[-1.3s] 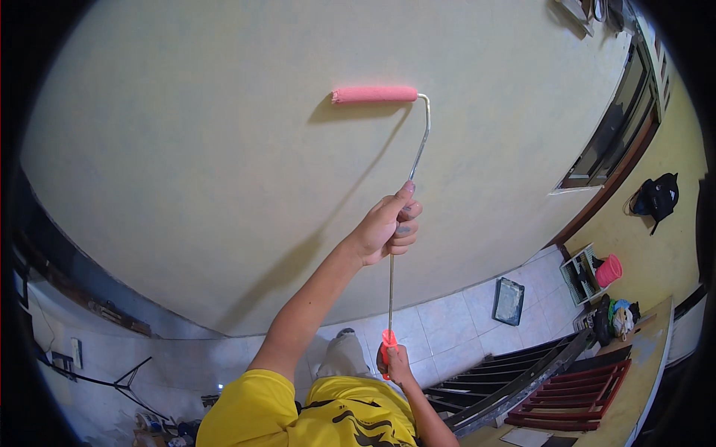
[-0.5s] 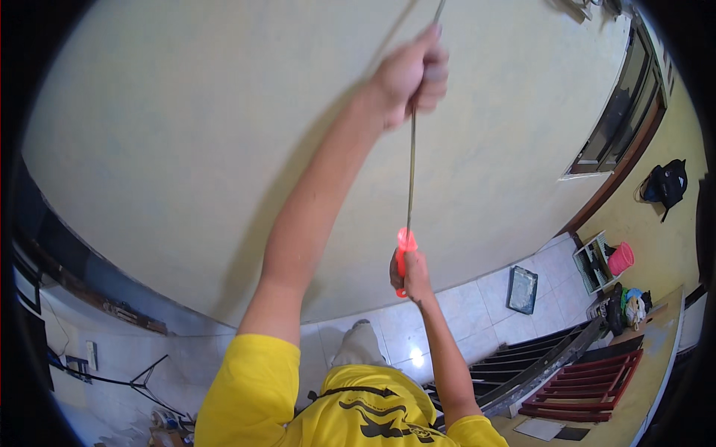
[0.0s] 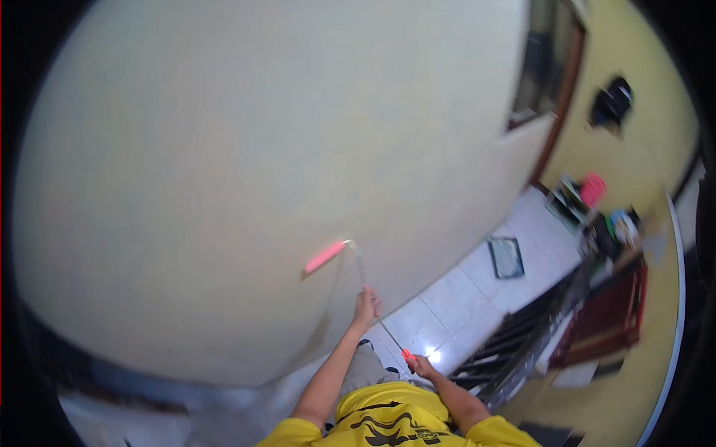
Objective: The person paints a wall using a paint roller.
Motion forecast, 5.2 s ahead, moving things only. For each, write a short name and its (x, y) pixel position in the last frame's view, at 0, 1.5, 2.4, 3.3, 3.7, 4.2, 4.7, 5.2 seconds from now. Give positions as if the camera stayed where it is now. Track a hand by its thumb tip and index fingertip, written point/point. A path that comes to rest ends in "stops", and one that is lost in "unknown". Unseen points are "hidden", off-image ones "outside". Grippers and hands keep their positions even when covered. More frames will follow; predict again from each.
long-handled paint roller with pink sleeve and orange grip: (365, 284) (329, 281) (429, 187) (458, 50) (457, 79) (448, 178) (445, 235) (473, 123)
left hand: (361, 284)/(367, 302) (335, 282)/(347, 308) (434, 190)/(443, 209) (463, 50)/(470, 60) (465, 77)/(472, 87) (459, 177)/(463, 188) (452, 233)/(456, 244) (478, 124)/(480, 140)
right hand: (402, 359)/(405, 366) (403, 370)/(415, 371) (444, 347)/(449, 348) (472, 201)/(458, 214) (477, 218)/(464, 229) (477, 275)/(471, 281) (478, 310)/(475, 320) (489, 249)/(484, 266)

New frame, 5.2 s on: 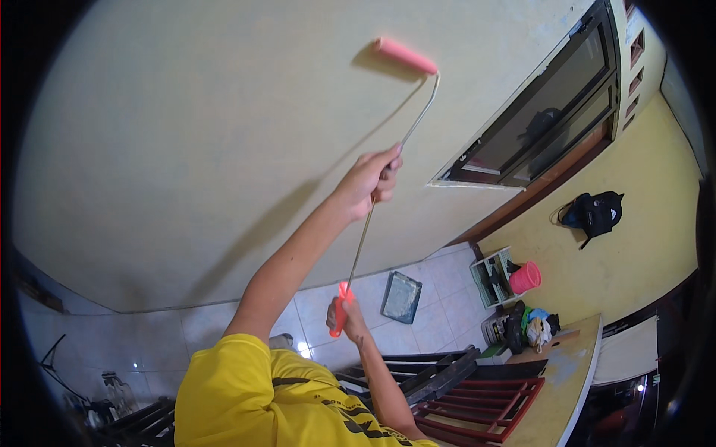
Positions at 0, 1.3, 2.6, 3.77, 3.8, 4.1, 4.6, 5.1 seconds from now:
long-handled paint roller with pink sleeve and orange grip: (401, 145) (327, 150) (370, 104) (380, 184) (379, 183) (375, 182) (379, 177) (397, 179)
left hand: (397, 147)/(387, 170) (315, 159)/(311, 187) (354, 116)/(352, 147) (384, 184)/(396, 200) (382, 185)/(394, 201) (374, 185)/(378, 205) (377, 189)/(387, 193) (397, 206)/(403, 192)
right hand: (346, 301)/(336, 314) (308, 280)/(311, 286) (329, 290)/(332, 286) (375, 359)/(377, 365) (373, 359)/(375, 365) (362, 358)/(364, 366) (351, 357)/(352, 362) (371, 345)/(370, 347)

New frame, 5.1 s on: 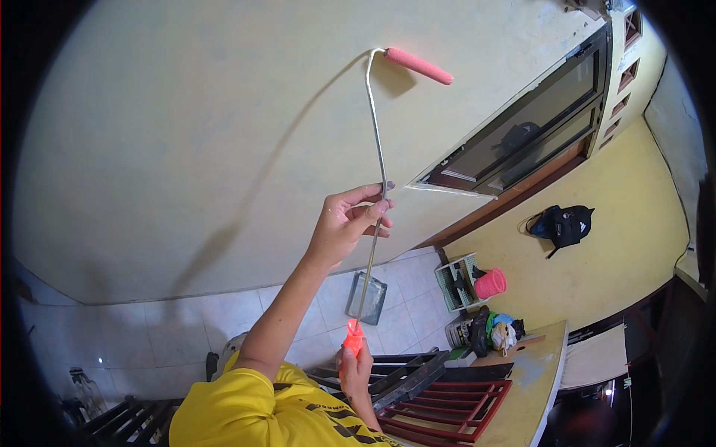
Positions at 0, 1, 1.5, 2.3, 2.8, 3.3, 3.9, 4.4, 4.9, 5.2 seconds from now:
long-handled paint roller with pink sleeve and orange grip: (383, 177) (336, 155) (314, 152) (323, 168) (358, 177) (362, 184) (382, 157) (391, 142) (354, 195) (327, 241)
left hand: (385, 203)/(390, 189) (332, 176)/(349, 167) (309, 165)/(313, 159) (328, 178)/(325, 176) (349, 188)/(357, 188) (358, 191)/(369, 195) (375, 168)/(384, 173) (387, 153)/(395, 158) (355, 202)/(357, 203) (329, 247)/(333, 247)
right hand: (346, 346)/(345, 347) (313, 321)/(324, 309) (278, 274)/(278, 255) (258, 254)/(260, 257) (302, 280)/(305, 281) (305, 311)/(309, 317) (312, 289)/(314, 302) (319, 280)/(319, 295) (313, 300)/(314, 306) (308, 335)/(311, 341)

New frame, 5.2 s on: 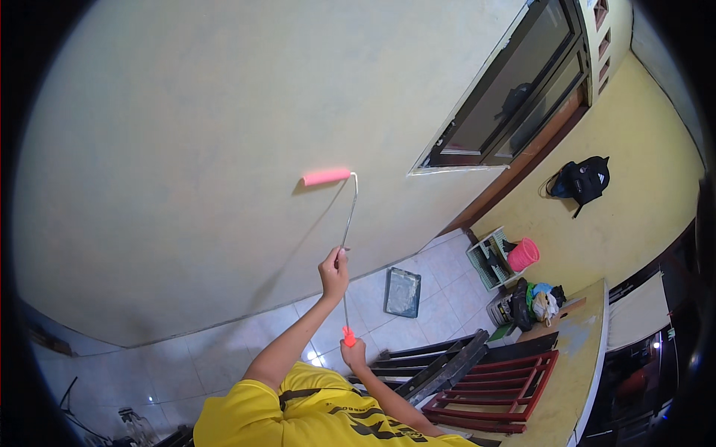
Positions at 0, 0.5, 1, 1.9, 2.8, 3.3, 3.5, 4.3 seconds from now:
long-handled paint roller with pink sleeve and orange grip: (343, 244) (357, 228) (382, 123) (343, 200) (343, 223) (332, 257) (330, 261) (327, 261)
left hand: (344, 249)/(348, 249) (356, 238)/(362, 239) (379, 132)/(391, 148) unknown
right hand: (343, 338)/(346, 344) (354, 332)/(358, 336) (352, 263)/(354, 271) (346, 309)/(347, 315) (344, 324)/(347, 329) (335, 350)/(339, 353) stops

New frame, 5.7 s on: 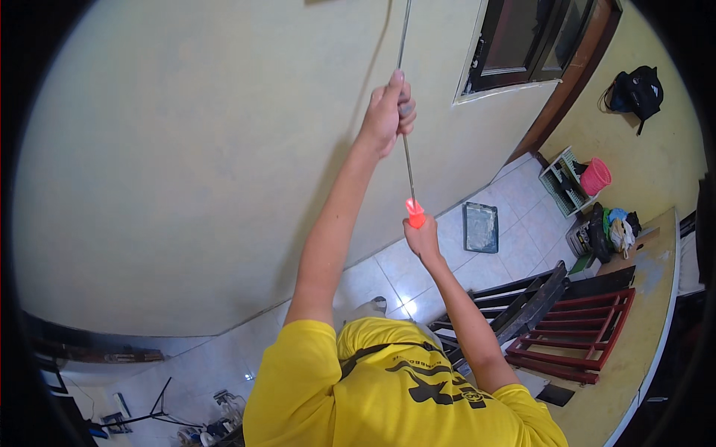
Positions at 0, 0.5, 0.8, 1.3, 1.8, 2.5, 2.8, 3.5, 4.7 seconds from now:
long-handled paint roller with pink sleeve and orange grip: (399, 67) (390, 228) (388, 226) (368, 111) (362, 170) (362, 218) (344, 222) (328, 232) (278, 169)
left hand: (397, 75)/(395, 108) (387, 225)/(392, 245) (384, 223)/(388, 243) (359, 108)/(366, 142) (357, 172)/(362, 200) (358, 222)/(361, 246) (340, 224)/(347, 248) (318, 237)/(326, 260) (263, 184)/(273, 212)
right hand: (407, 225)/(412, 230) (413, 315)/(418, 319) (400, 315)/(406, 319) (392, 246)/(398, 252) (388, 284)/(393, 289) (383, 318)/(388, 321) (382, 314)/(387, 318) (364, 322)/(372, 321) (325, 281)/(328, 277)

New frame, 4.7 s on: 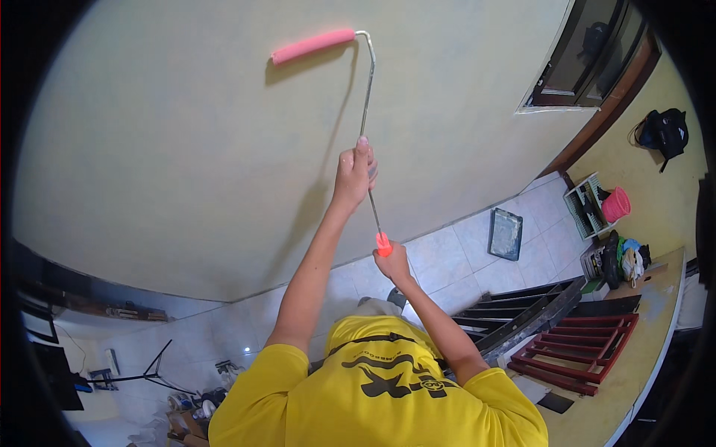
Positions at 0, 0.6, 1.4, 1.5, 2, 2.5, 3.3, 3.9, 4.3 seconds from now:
long-handled paint roller with pink sleeve and orange grip: (362, 133) (373, 207) (372, 213) (372, 214) (370, 216) (370, 218) (351, 225) (349, 227) (352, 216)
left hand: (362, 139)/(363, 170) (370, 212)/(371, 232) (373, 216)/(375, 236) (373, 216)/(375, 236) (370, 218)/(374, 237) (371, 220)/(375, 239) (354, 229)/(367, 245) (354, 229)/(373, 242) (358, 215)/(377, 230)
right hand: (378, 251)/(380, 248) (385, 294)/(390, 291) (391, 295)/(395, 291) (391, 295)/(394, 291) (391, 296)/(395, 292) (393, 296)/(397, 293) (398, 309)/(394, 303) (398, 313)/(395, 303) (392, 302)/(394, 295)

